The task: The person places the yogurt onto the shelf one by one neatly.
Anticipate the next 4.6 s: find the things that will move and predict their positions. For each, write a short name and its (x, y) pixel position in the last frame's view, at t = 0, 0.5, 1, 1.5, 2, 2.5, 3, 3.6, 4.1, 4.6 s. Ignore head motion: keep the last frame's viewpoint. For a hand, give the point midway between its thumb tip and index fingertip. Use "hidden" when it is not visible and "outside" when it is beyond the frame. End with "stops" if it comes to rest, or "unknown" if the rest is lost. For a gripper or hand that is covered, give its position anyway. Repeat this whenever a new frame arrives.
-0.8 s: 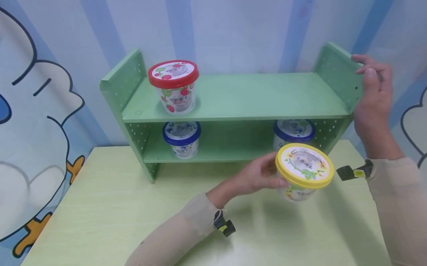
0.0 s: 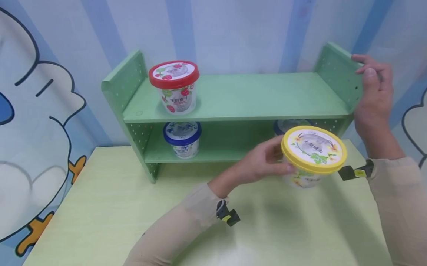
yogurt cup with yellow lid: (312, 157) (314, 149) (315, 141) (320, 131) (316, 116) (315, 104) (311, 94) (313, 86) (313, 88) (308, 89)
left hand: (290, 151) (293, 144) (292, 135) (298, 127) (292, 111) (292, 101) (290, 92) (293, 87) stops

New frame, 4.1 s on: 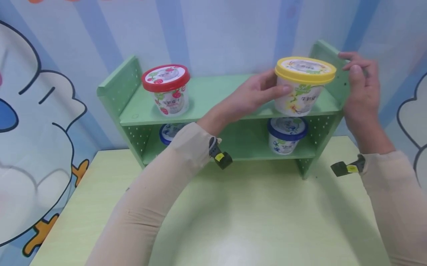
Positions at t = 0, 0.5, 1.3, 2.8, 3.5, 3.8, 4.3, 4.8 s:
left hand: (285, 84) (285, 87) (281, 84) (259, 85) (258, 96) (258, 102) (252, 114) (239, 128)
right hand: (337, 72) (336, 72) (336, 72) (333, 72) (334, 71) (335, 67) (340, 69) (339, 83)

